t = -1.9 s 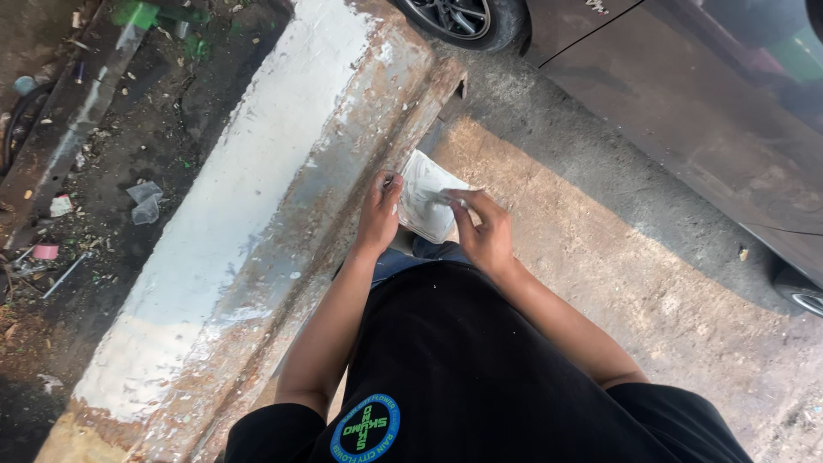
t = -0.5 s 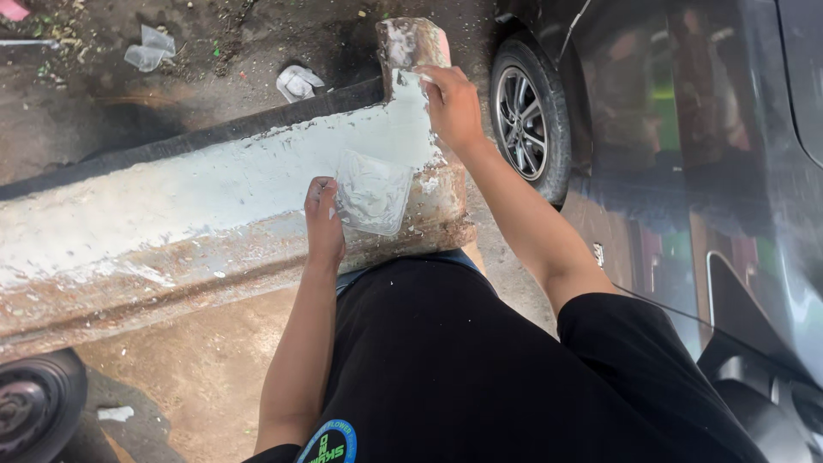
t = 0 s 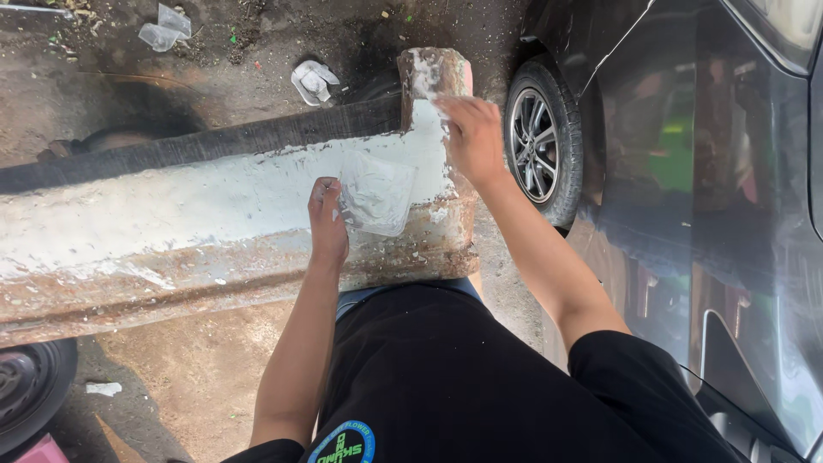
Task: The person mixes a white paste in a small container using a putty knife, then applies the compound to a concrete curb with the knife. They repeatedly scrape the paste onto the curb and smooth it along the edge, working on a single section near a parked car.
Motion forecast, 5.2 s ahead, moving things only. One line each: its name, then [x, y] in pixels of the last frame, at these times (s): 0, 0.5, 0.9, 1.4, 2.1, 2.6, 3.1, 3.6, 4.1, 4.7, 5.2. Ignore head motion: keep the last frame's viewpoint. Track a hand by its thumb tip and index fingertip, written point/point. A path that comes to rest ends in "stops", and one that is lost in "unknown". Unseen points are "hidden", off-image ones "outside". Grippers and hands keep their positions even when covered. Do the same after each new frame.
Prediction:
clear plastic tray with white paste: [377, 194] [365, 138] [370, 122] [375, 125] [448, 183] [403, 171] [368, 152] [407, 171] [480, 207] [489, 236] [489, 225]
small plastic putty spreader: [440, 105] [439, 90] [432, 139] [428, 149] [476, 177] [463, 101] [438, 85] [476, 164] [503, 244] [521, 259] [506, 242]
left hand: [335, 182]/[342, 186] [324, 140]/[332, 140] [329, 128]/[338, 128] [336, 124]/[345, 126] [427, 170]/[424, 173] [375, 162]/[379, 165] [336, 144]/[341, 149] [368, 149]/[379, 156] [451, 196]/[454, 199] [465, 213]/[467, 208] [473, 218]/[472, 214]
right hand: [452, 121]/[438, 105] [457, 105]/[437, 91] [444, 147]/[426, 142] [432, 153]/[422, 150] [480, 176]/[480, 167] [473, 100]/[471, 87] [443, 91]/[428, 76] [484, 162]/[481, 155] [513, 248]/[510, 245] [520, 272]/[524, 263] [502, 256]/[507, 239]

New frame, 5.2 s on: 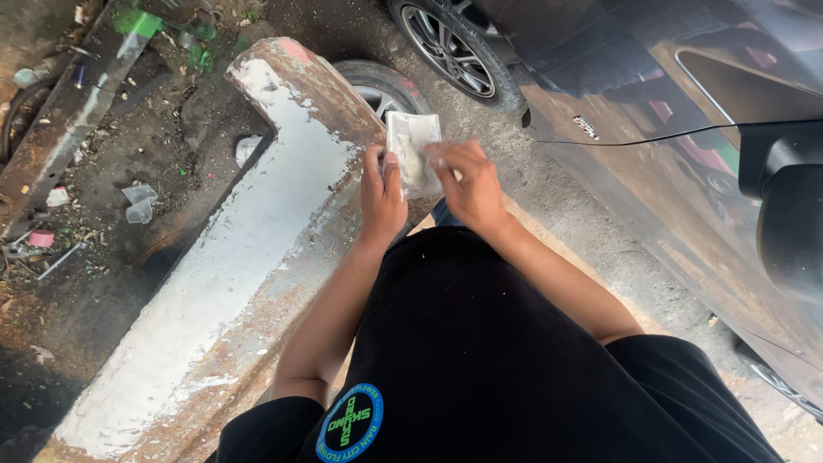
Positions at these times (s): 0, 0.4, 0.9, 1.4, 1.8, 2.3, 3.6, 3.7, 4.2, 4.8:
clear plastic tray with white paste: [413, 152] [412, 149] [405, 152] [375, 165] [312, 216] [306, 203] [314, 198] [309, 198] [314, 190] [318, 183]
small plastic putty spreader: [431, 154] [443, 159] [418, 151] [385, 172] [277, 80] [254, 53] [280, 65] [314, 97] [351, 118] [390, 142]
left hand: [392, 157]/[394, 155] [391, 154]/[394, 152] [383, 160]/[384, 155] [350, 174]/[354, 170] [287, 230]/[297, 225] [281, 221]/[292, 215] [286, 218]/[300, 214] [278, 217]/[292, 212] [284, 211]/[298, 208] [286, 207]/[300, 204]
right hand: [440, 168]/[426, 151] [451, 164]/[448, 150] [432, 167]/[418, 154] [396, 174]/[386, 164] [295, 85]/[272, 76] [266, 64]/[248, 66] [283, 61]/[266, 70] [321, 93]/[300, 99] [369, 124]/[349, 123] [397, 147]/[383, 138]

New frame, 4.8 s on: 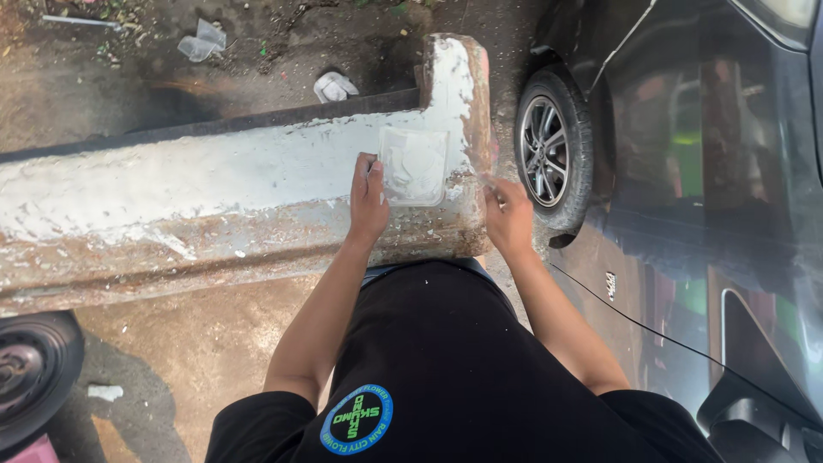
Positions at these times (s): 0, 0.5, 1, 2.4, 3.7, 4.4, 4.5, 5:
clear plastic tray with white paste: [414, 166] [440, 183] [425, 188] [410, 196] [406, 212] [391, 195] [384, 193] [393, 208]
small plastic putty spreader: [486, 183] [468, 185] [505, 157] [471, 179] [471, 169] [463, 194] [474, 176] [461, 194]
left hand: [377, 162]/[385, 168] [411, 174]/[416, 174] [396, 180]/[402, 183] [377, 199]/[387, 202] [385, 236]/[377, 222] [360, 210]/[364, 204] [355, 214]/[354, 201] [369, 239]/[367, 230]
right hand: [488, 190]/[484, 175] [479, 187]/[477, 176] [517, 159]/[514, 150] [479, 198]/[466, 183] [475, 180]/[460, 167] [476, 209]/[461, 196] [484, 185]/[468, 172] [469, 210]/[452, 198]

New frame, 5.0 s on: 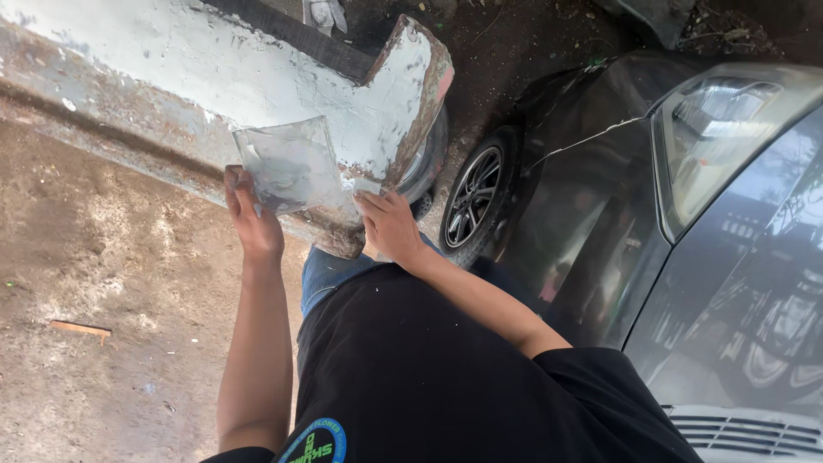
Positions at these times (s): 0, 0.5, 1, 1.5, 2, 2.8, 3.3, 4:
clear plastic tray with white paste: [289, 163] [268, 156] [263, 155] [298, 166] [339, 170] [355, 196] [340, 192] [332, 190]
small plastic putty spreader: [364, 190] [387, 176] [391, 144] [432, 61] [430, 169] [388, 192] [456, 117] [452, 54]
left hand: [242, 180]/[249, 168] [214, 177]/[221, 160] [209, 169]/[223, 152] [262, 187]/[255, 157] [293, 170]/[304, 174] [362, 198]/[358, 189] [305, 192]/[313, 193] [295, 198]/[302, 198]
right hand: [363, 209]/[353, 189] [389, 187]/[377, 167] [391, 159]/[379, 141] [431, 79]/[418, 64] [440, 171]/[438, 157] [400, 189]/[391, 184] [470, 112]/[463, 102] [459, 63]/[454, 42]

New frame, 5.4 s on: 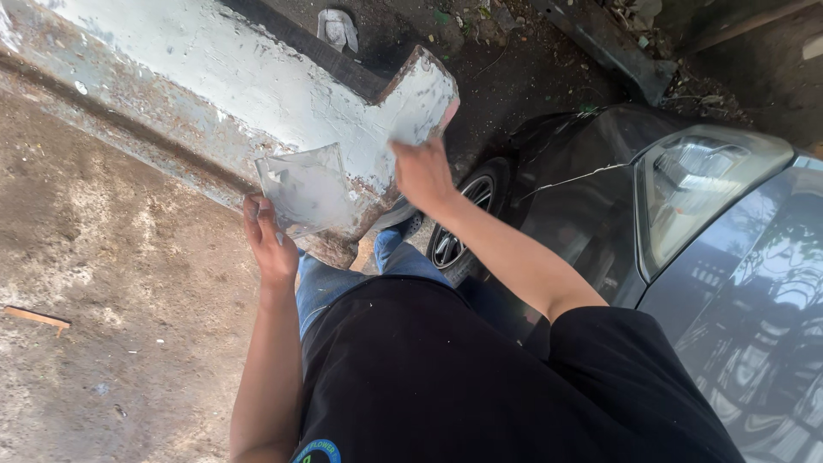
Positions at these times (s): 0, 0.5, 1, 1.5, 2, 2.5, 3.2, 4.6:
clear plastic tray with white paste: [306, 189] [307, 181] [299, 176] [283, 174] [308, 165] [300, 170] [345, 179] [342, 188]
small plastic putty spreader: [406, 136] [423, 72] [417, 93] [427, 155] [371, 209] [404, 150] [401, 179] [344, 194]
left hand: [263, 204]/[275, 206] [264, 191]/[276, 195] [257, 186]/[269, 190] [239, 183]/[251, 186] [265, 164]/[276, 169] [255, 169]/[268, 179] [306, 172]/[314, 182] [306, 157]/[329, 163]
right hand: [400, 155]/[388, 142] [414, 92]/[401, 73] [409, 109]/[398, 97] [429, 177]/[423, 156] [386, 223]/[376, 209] [404, 158]/[397, 145] [414, 179]/[415, 165] [360, 190]/[345, 181]

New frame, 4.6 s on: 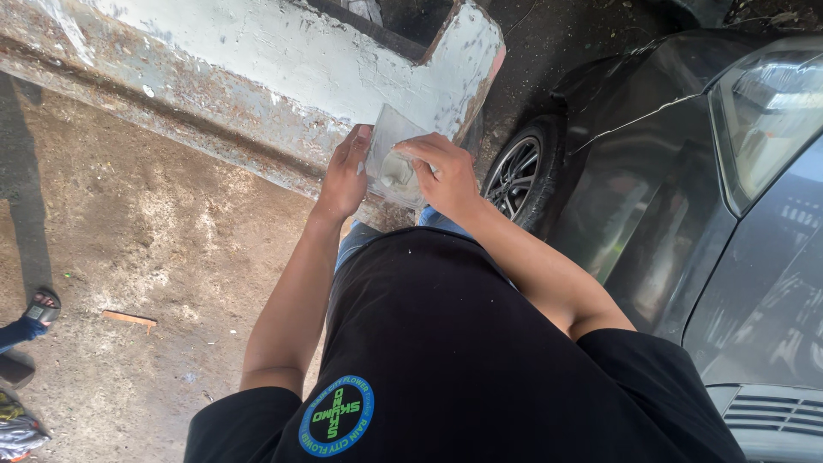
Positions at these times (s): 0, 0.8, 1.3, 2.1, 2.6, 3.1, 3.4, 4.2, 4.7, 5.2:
clear plastic tray with white paste: [395, 157] [458, 144] [422, 200] [451, 233] [428, 252] [384, 249] [381, 226] [364, 93] [382, 100] [376, 99]
small plastic putty spreader: [400, 161] [447, 175] [472, 227] [492, 281] [405, 264] [423, 273] [405, 246] [466, 129] [446, 151] [418, 174]
left hand: [360, 128]/[379, 135] [441, 161]/[440, 159] [403, 192]/[412, 190] [429, 225]/[440, 222] [399, 245]/[421, 240] [353, 240]/[367, 232] [344, 214]/[373, 213] [322, 93]/[346, 82] [342, 115]/[352, 94] [338, 115]/[350, 99]
right hand: [414, 155]/[400, 147] [458, 178]/[461, 168] [476, 233]/[481, 227] [495, 291]/[502, 284] [407, 277]/[417, 274] [422, 282]/[433, 279] [409, 255]/[418, 251] [469, 142]/[479, 125] [447, 164]/[442, 142] [422, 181]/[411, 165]

